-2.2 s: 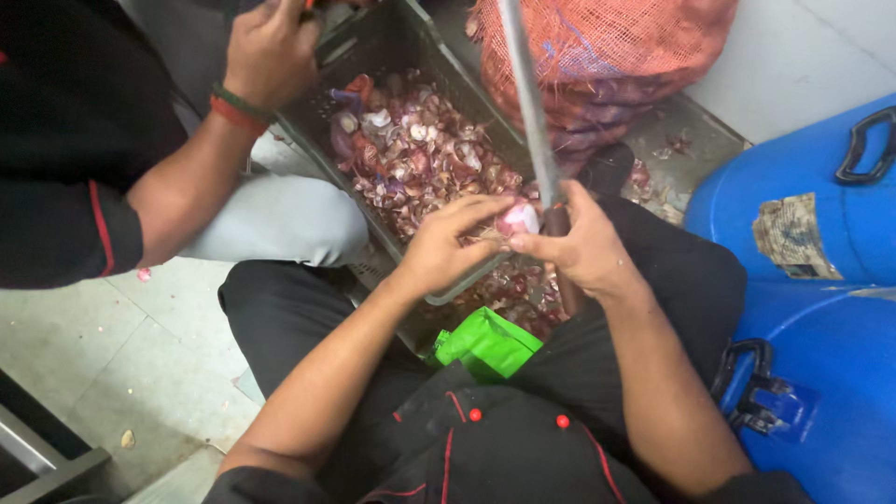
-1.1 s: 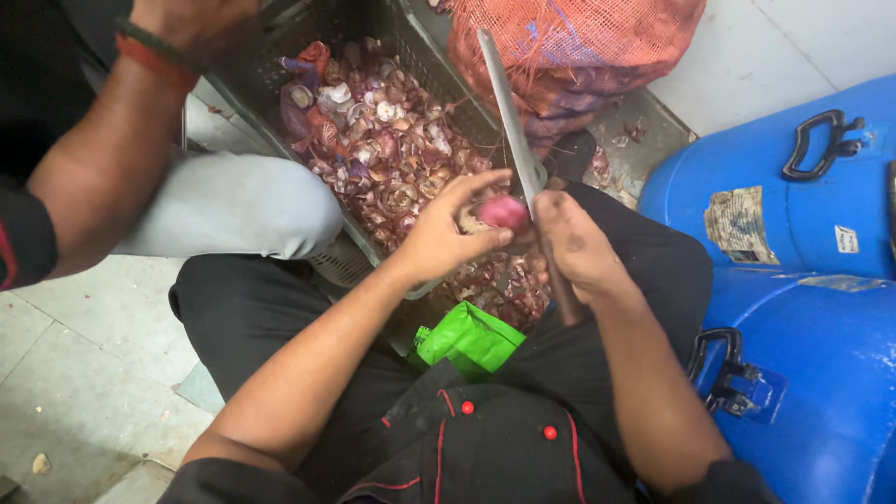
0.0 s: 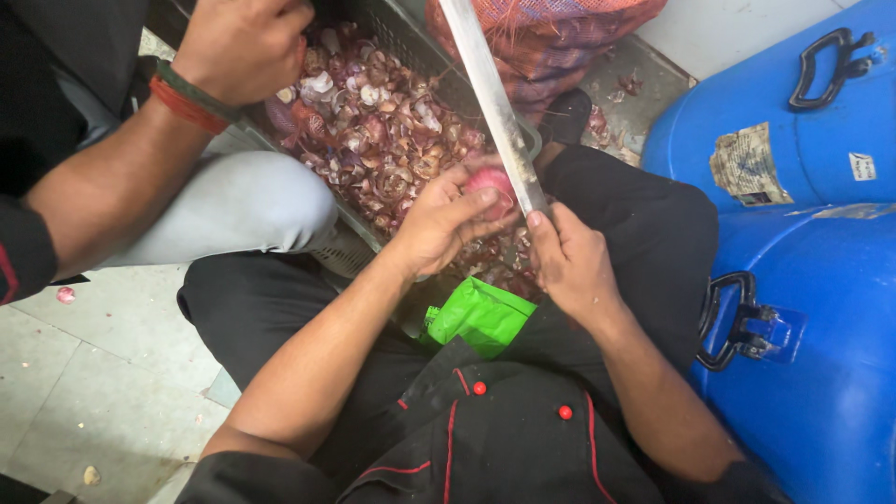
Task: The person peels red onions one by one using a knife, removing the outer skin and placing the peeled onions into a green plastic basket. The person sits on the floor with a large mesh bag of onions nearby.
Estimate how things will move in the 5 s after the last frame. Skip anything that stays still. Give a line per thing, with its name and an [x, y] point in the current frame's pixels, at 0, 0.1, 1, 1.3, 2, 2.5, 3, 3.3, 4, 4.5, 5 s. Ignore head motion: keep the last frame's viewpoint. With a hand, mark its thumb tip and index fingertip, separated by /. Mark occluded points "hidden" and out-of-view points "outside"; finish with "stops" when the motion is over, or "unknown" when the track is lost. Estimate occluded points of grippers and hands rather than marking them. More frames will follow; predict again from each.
long knife with brown handle: [510, 147] [500, 149] [491, 161] [479, 164] [482, 138] [511, 106] [564, 109] [538, 105] [413, 157] [400, 220] [411, 182]
red onion: [489, 192] [475, 178] [481, 193] [493, 192] [489, 182] [445, 150] [496, 197] [458, 183] [463, 199] stops
left hand: [491, 191]/[505, 163] [474, 177]/[486, 149] [489, 182]/[497, 159] [500, 194]/[508, 171] [457, 175]/[491, 153] [416, 148]/[435, 131] [492, 203]/[491, 158] [434, 151]/[462, 158] [448, 156]/[481, 165] [452, 158]/[478, 174] [444, 153]/[472, 179]
right hand: [534, 216]/[532, 238] [531, 228]/[533, 252] [514, 217]/[512, 244] [507, 227]/[508, 253] [527, 186]/[511, 226] [536, 148]/[510, 165] [521, 163]/[542, 148] [527, 157]/[535, 162] [495, 189]/[488, 179] [473, 222]/[507, 214] [467, 221]/[493, 197]

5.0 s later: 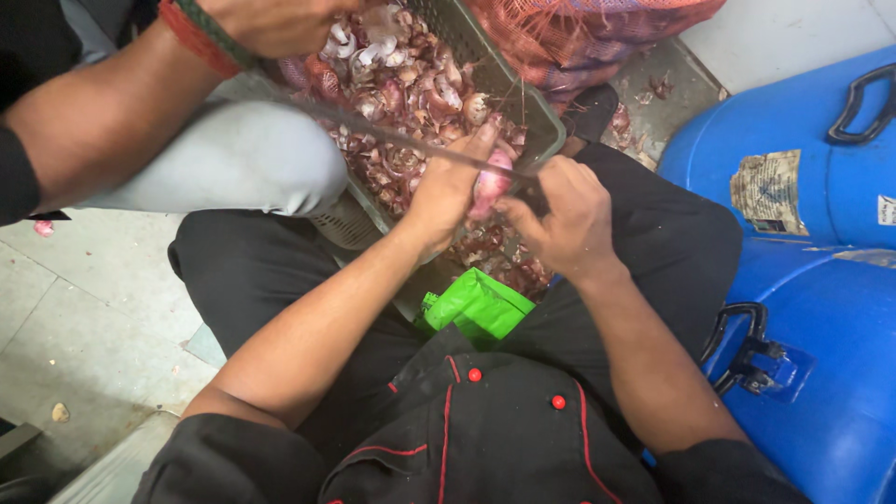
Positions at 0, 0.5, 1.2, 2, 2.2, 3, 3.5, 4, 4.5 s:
long knife with brown handle: [445, 154] [418, 224] [440, 151] [469, 168] [441, 190] [446, 163] [460, 214] [458, 226] [458, 176]
red onion: [493, 175] [479, 169] [489, 175] [490, 168] [492, 171] [510, 170] [509, 164] [504, 161] [520, 163]
left hand: [483, 130]/[505, 162] [463, 119]/[491, 142] [487, 133]/[494, 156] [470, 122]/[503, 166] [471, 130]/[507, 169] [509, 154]/[523, 135] [498, 143]/[518, 135] [498, 136]/[516, 129] [507, 146]/[527, 142]
right hand: [496, 204]/[526, 183] [490, 229]/[518, 210] [504, 209]/[528, 188] [490, 212]/[533, 166] [497, 202]/[531, 188] [507, 204]/[553, 177] [520, 208]/[551, 196] [514, 218]/[547, 207] [519, 203]/[564, 184]

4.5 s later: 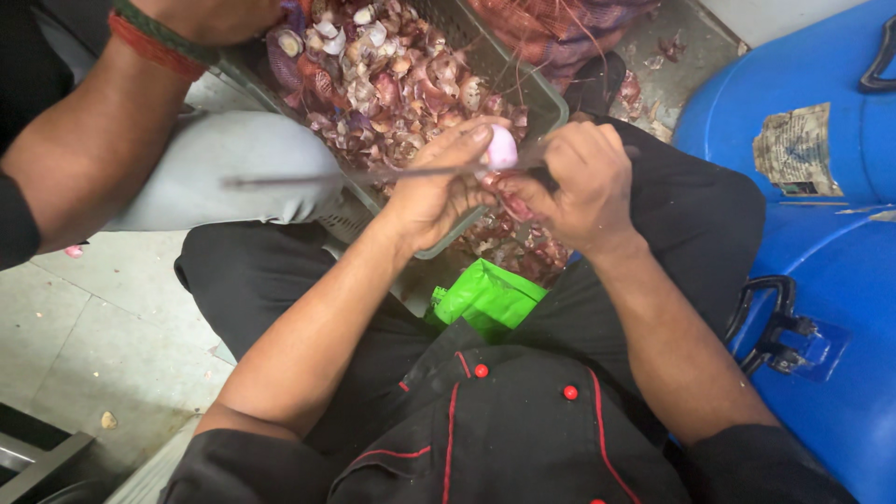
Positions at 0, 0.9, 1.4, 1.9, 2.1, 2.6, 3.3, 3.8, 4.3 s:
long knife with brown handle: [431, 171] [432, 166] [446, 144] [425, 160] [437, 180] [415, 126] [409, 105] [434, 169] [416, 142]
red onion: [497, 148] [497, 160] [490, 157] [490, 153] [489, 148] [465, 120] [461, 100] [434, 87] [453, 104]
left hand: [480, 133]/[503, 126] [486, 138]/[511, 132] [484, 133]/[496, 126] [486, 129]/[498, 126] [478, 123]/[487, 118] [446, 105]/[454, 96] [442, 90]/[456, 68] [401, 64]/[429, 53] [437, 88]/[453, 80]
right hand: [497, 191]/[542, 165] [514, 185]/[548, 182] [498, 201]/[542, 155] [495, 192]/[544, 155] [495, 188]/[541, 166] [471, 155]/[516, 107] [487, 133]/[514, 62] [493, 148]/[512, 125] [477, 138]/[505, 107]

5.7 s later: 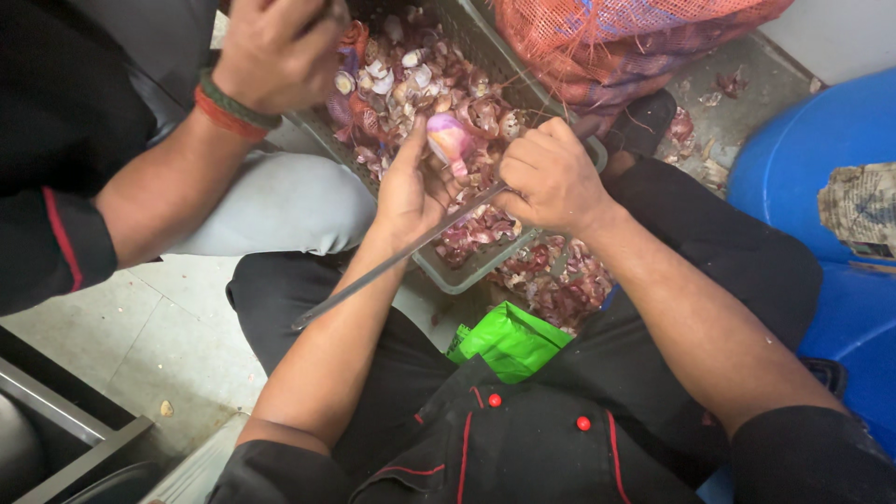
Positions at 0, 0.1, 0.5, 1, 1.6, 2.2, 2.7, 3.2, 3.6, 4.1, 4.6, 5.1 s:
long knife with brown handle: [441, 227] [436, 213] [449, 118] [444, 146] [448, 123] [448, 182] [419, 160] [425, 198] [452, 192] [453, 152] [435, 228] [443, 88]
red onion: [449, 140] [458, 140] [470, 149] [474, 159] [471, 155] [464, 128] [473, 152] [478, 140] [471, 136] [479, 168] [477, 174] [471, 156]
left hand: [419, 117]/[448, 121] [422, 129]/[455, 121] [488, 173]/[460, 126] [490, 186]/[469, 134] [492, 188]/[475, 132] [468, 168]/[446, 99] [458, 174]/[470, 130] [474, 176]/[470, 139] [463, 161]/[462, 108] [479, 196]/[483, 129] [476, 195]/[494, 143] [478, 179]/[478, 115]
right hand: [496, 204]/[514, 181] [493, 195]/[511, 175] [508, 171]/[516, 149] [509, 182]/[517, 157] [498, 164]/[512, 155] [483, 182]/[498, 163] [476, 186]/[517, 153] [489, 177]/[521, 163] [498, 178]/[520, 161] [501, 191]/[526, 142] [491, 203]/[527, 178] [471, 179]/[505, 141]

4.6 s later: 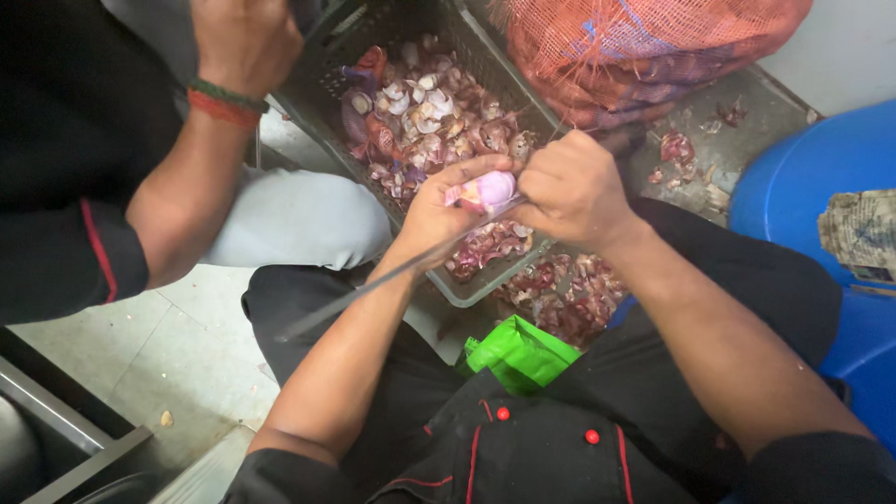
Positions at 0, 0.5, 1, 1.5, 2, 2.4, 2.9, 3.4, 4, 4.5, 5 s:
long knife with brown handle: [448, 242] [460, 109] [441, 236] [449, 207] [438, 213] [459, 186] [448, 228] [438, 213] [451, 194] [441, 195] [447, 240]
red onion: [489, 192] [483, 174] [470, 174] [467, 174] [477, 170] [470, 163] [472, 163] [455, 168] [458, 150] [486, 173] [449, 156]
left hand: [487, 212]/[506, 163] [488, 197]/[492, 136] [501, 194]/[478, 142] [497, 199]/[473, 142] [496, 200]/[479, 139] [492, 196]/[471, 134] [496, 193]/[471, 127] [464, 168]/[459, 137] [439, 145]/[450, 118] [469, 156]/[490, 146] [424, 137]/[468, 145]
right hand: [503, 220]/[538, 197] [484, 196]/[517, 161] [497, 224]/[522, 207] [489, 211]/[524, 168] [497, 211]/[529, 193] [495, 201]/[536, 171] [493, 228]/[526, 208] [494, 212]/[526, 201] [496, 207]/[529, 184] [487, 210]/[530, 179] [496, 223]/[524, 205]

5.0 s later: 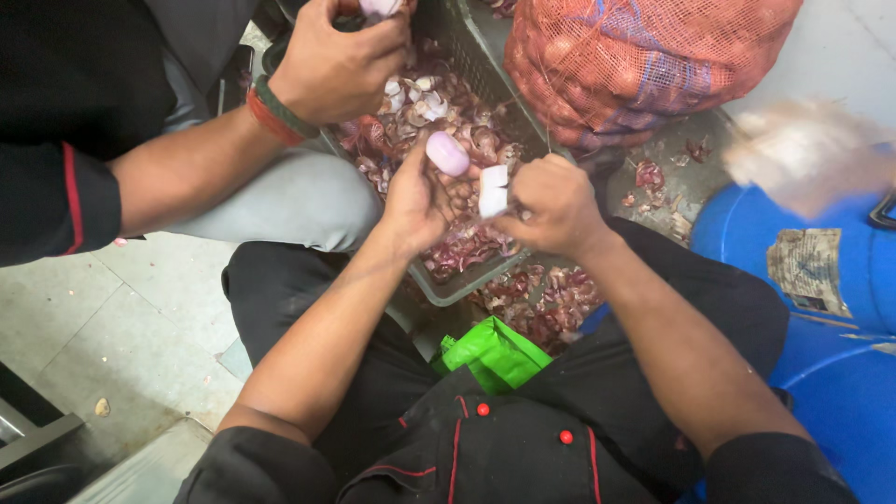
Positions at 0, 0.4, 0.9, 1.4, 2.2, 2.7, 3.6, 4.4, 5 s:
long knife with brown handle: [441, 234] [637, 61] outside outside outside outside [771, 118] [601, 181] [594, 192]
red onion: [447, 154] [474, 183] [580, 226] hidden hidden hidden hidden hidden hidden
brown-skinned red onion: hidden hidden hidden hidden [672, 85] [669, 76] [498, 215] [560, 223] [545, 223]
orange mesh bag of onions: [644, 49] [644, 49] [644, 49] [644, 49] [661, 65] [656, 54] [635, 62] stops
left hand: [424, 133]/[466, 146] [477, 178]/[479, 160] [569, 253]/[591, 222] outside [676, 185]/[666, 169] [673, 78]/[679, 58] [489, 194]/[499, 215] [532, 251]/[547, 182] [549, 247]/[556, 200]
right hand: [490, 222]/[520, 207] [640, 118]/[625, 113] outside/[875, 97] outside/[891, 93] outside outside [732, 146]/[727, 163] [595, 214]/[573, 231] [582, 216]/[561, 231]

